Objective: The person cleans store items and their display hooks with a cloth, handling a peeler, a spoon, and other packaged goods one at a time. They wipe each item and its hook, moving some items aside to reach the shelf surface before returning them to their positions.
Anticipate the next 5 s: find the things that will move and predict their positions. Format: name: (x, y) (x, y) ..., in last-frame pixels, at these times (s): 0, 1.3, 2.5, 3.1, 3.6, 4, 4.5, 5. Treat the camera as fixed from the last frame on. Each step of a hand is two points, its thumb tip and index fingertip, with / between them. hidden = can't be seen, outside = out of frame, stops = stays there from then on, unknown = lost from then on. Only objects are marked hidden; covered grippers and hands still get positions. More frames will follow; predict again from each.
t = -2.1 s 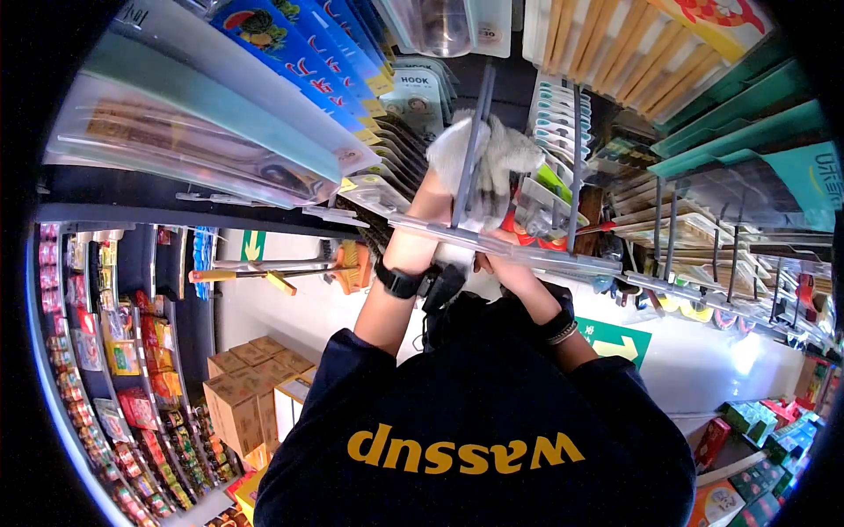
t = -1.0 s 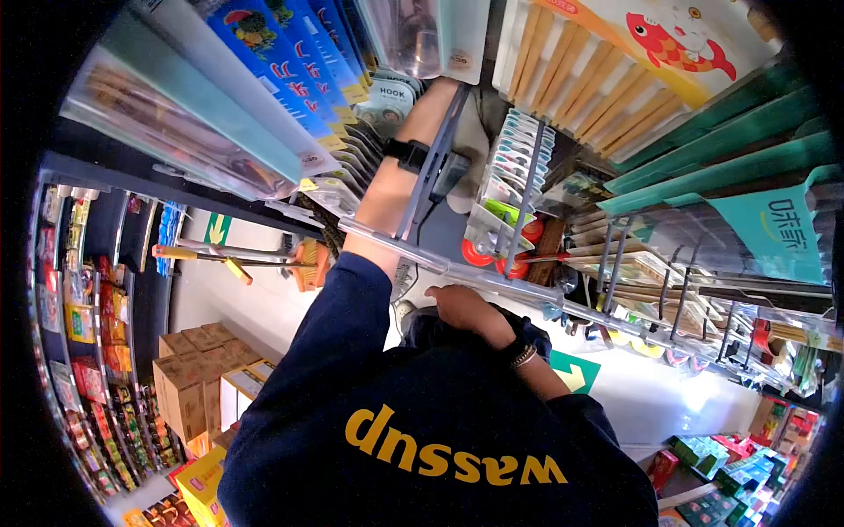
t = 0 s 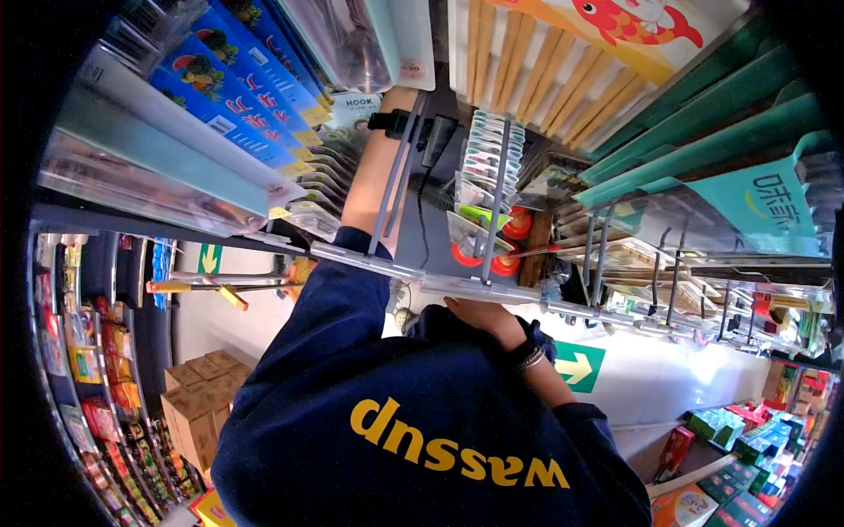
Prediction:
grey cleaning cloth: hidden (424, 180) (368, 195) (403, 190) (410, 187) (372, 224) (393, 238) (376, 260)
left hand: (432, 58)/(427, 47) (413, 155)/(418, 134) (335, 231)/(344, 210) (410, 190)/(419, 150) (415, 194)/(417, 146) (349, 205)/(375, 211) (384, 238)/(374, 202) (320, 269)/(331, 228)
right hand: (446, 301)/(452, 294) (421, 301)/(419, 291) (424, 238)/(421, 233) (442, 231)/(422, 223) (450, 238)/(439, 222) (428, 237)/(410, 226) (397, 262)/(392, 246) (434, 253)/(423, 228)

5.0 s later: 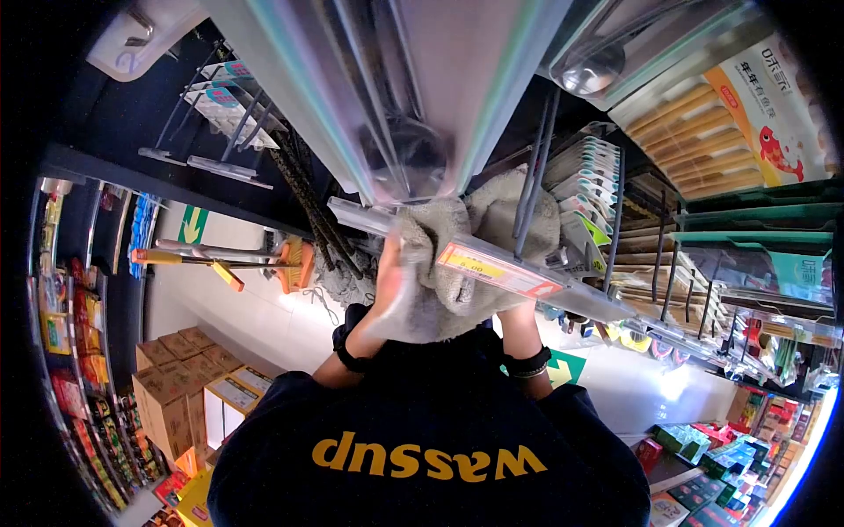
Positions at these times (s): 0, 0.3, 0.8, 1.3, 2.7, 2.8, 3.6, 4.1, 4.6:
grey cleaning cloth: (464, 257) (476, 249) (475, 253) (497, 222) (506, 176) (511, 168) (516, 134) (516, 123) (509, 126)
left hand: (410, 261)/(417, 212) (450, 247)/(430, 209) (384, 261)/(398, 214) (425, 260)/(428, 233) (483, 298)/(493, 274) (476, 304)/(494, 286) (427, 302)/(441, 286) (405, 307)/(416, 288) (412, 301)/(428, 291)
right hand: (521, 257)/(507, 228) (533, 250)/(515, 217) (495, 275)/(501, 245) (537, 242)/(515, 213) (548, 184)/(532, 140) (551, 174)/(535, 131) (575, 101)/(550, 84) (569, 95)/(550, 79) (555, 121)/(537, 101)

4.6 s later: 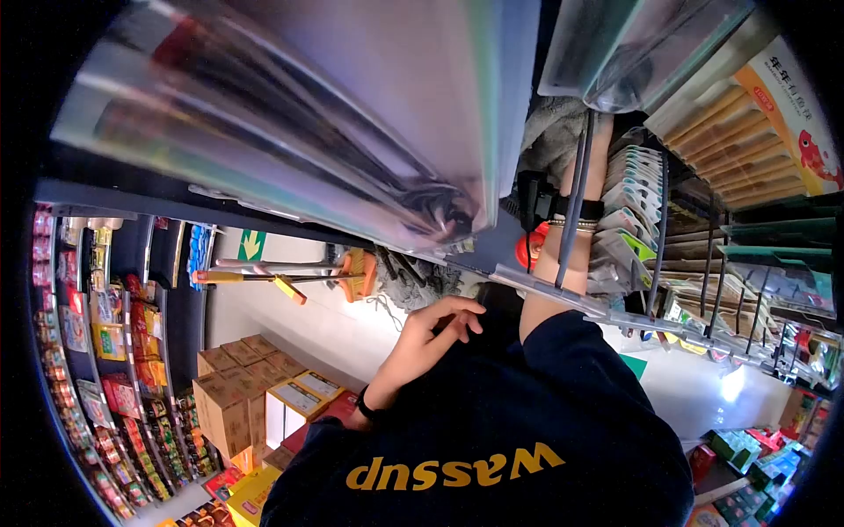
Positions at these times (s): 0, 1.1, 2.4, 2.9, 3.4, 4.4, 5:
grey cleaning cloth: (551, 134) (554, 211) (591, 311) (598, 321) (559, 333) (576, 316) (595, 333)
carded metal peeler: hidden (611, 270) (614, 274) (607, 295) (559, 279) (578, 203) (578, 140)
left hand: (463, 319)/(479, 309) (481, 291)/(493, 285) (587, 274)/(580, 240) (569, 288)/(569, 277) (516, 283)/(517, 270) (528, 204)/(523, 200) (554, 131)/(545, 117)
right hand: (596, 125)/(576, 106) (557, 223)/(550, 202) (607, 309)/(620, 278) (616, 305)/(626, 276) (577, 319)/(582, 291) (591, 299)/(592, 276) (614, 307)/(609, 284)

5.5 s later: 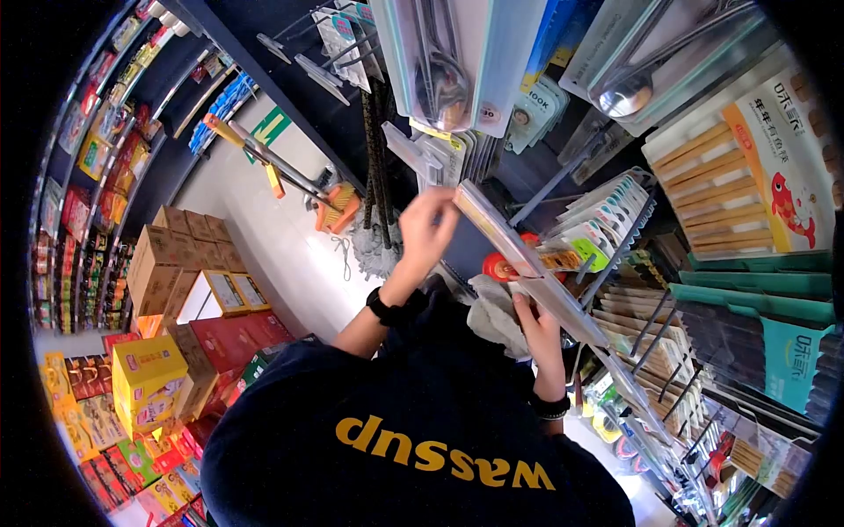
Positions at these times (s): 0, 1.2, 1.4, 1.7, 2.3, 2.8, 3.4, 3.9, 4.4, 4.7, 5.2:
grey cleaning cloth: (496, 316) (462, 319) (460, 324) (464, 323) (471, 322) (478, 310) (488, 320) (477, 312) (466, 297) (469, 297) (479, 309)
carded metal peeler: (438, 161) (418, 193) (438, 213) (473, 245) (510, 224) (556, 180) (590, 155) (583, 149) stops
left hand: (451, 206)/(456, 196) (438, 214)/(390, 169) (455, 244)/(419, 189) (484, 277)/(463, 212) (499, 276)/(481, 214) (540, 236)/(523, 169) (577, 196)/(558, 132) (486, 240)/(490, 208) (400, 217)/(406, 197) (417, 227)/(424, 208) (434, 226)/(436, 213)
right hand: (516, 299)/(520, 280) (477, 296)/(473, 291) (474, 293)/(466, 286) (477, 291)/(479, 281) (483, 294)/(487, 287) (493, 287)/(499, 271) (504, 304)/(505, 291) (492, 289)/(493, 275) (483, 273)/(479, 259) (485, 288)/(491, 258) (497, 291)/(493, 276)

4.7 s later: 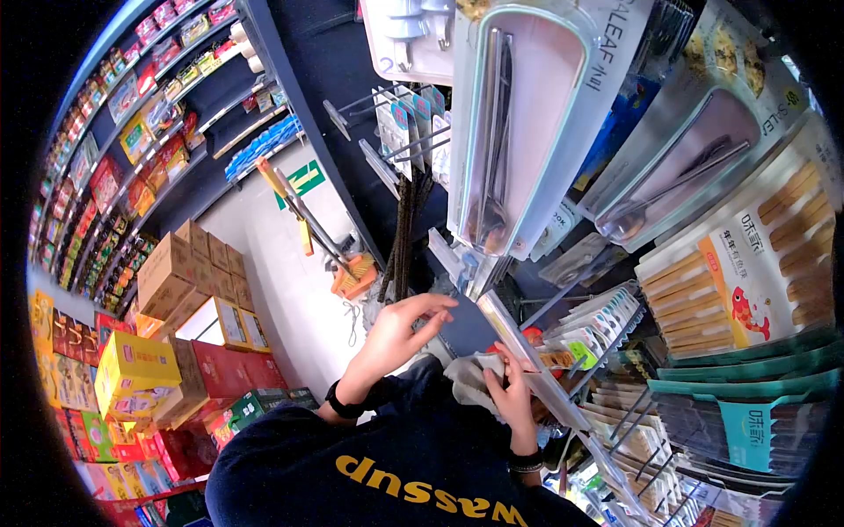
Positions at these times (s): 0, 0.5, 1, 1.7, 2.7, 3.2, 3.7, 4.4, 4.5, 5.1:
grey cleaning cloth: (472, 381) (480, 392) (477, 396) (464, 393) (478, 400) (486, 387) (496, 393) (477, 385) (474, 385) (479, 389)
carded dark peeler: (472, 267) (472, 267) (466, 270) (455, 279) (521, 330) (563, 296) (592, 271) stops
left hand: (442, 318)/(450, 303) (455, 318)/(458, 308) (483, 289)/(450, 242) (459, 307)/(434, 259) (503, 365)/(494, 308) (542, 330)/(538, 274) (577, 300)/(569, 252) (463, 286)/(456, 271) (465, 278)/(452, 252) (457, 275)/(452, 261)
right hand: (487, 375)/(496, 349) (498, 378)/(496, 366) (494, 382)/(491, 372) (484, 375)/(480, 366) (493, 375)/(498, 366) (501, 371)/(517, 352) (512, 379)/(536, 360) (493, 373)/(500, 359) (490, 375)/(495, 362) (495, 377)/(499, 365)

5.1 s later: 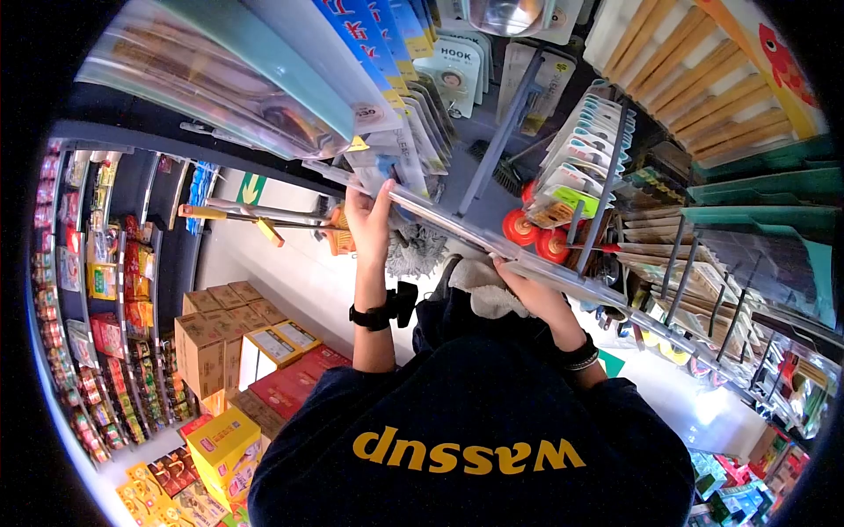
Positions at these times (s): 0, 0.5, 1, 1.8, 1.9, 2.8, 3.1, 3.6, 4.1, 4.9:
grey cleaning cloth: (487, 289) (476, 291) (476, 296) (485, 295) (484, 292) (481, 277) (445, 265) (409, 226) (380, 227) (428, 252)
carded blue peeler: (385, 165) (382, 212) (438, 231) (473, 213) (475, 205) (519, 111) (524, 118) stops
left hand: (389, 182)/(376, 171) (376, 216)/(367, 201) (438, 247)/(425, 229) (463, 242)/(456, 216) (461, 237)/(454, 212) (511, 140)/(493, 113) (467, 194)/(469, 164) (380, 173)/(375, 158) (367, 178)/(364, 176) (412, 208)/(412, 200)
right hand: (496, 266)/(496, 251) (483, 267)/(484, 256) (487, 267)/(482, 257) (490, 269)/(488, 255) (489, 270)/(489, 255) (496, 260)/(502, 236) (453, 237)/(456, 216) (425, 192)/(447, 160) (405, 205)/(409, 183) (463, 242)/(470, 229)

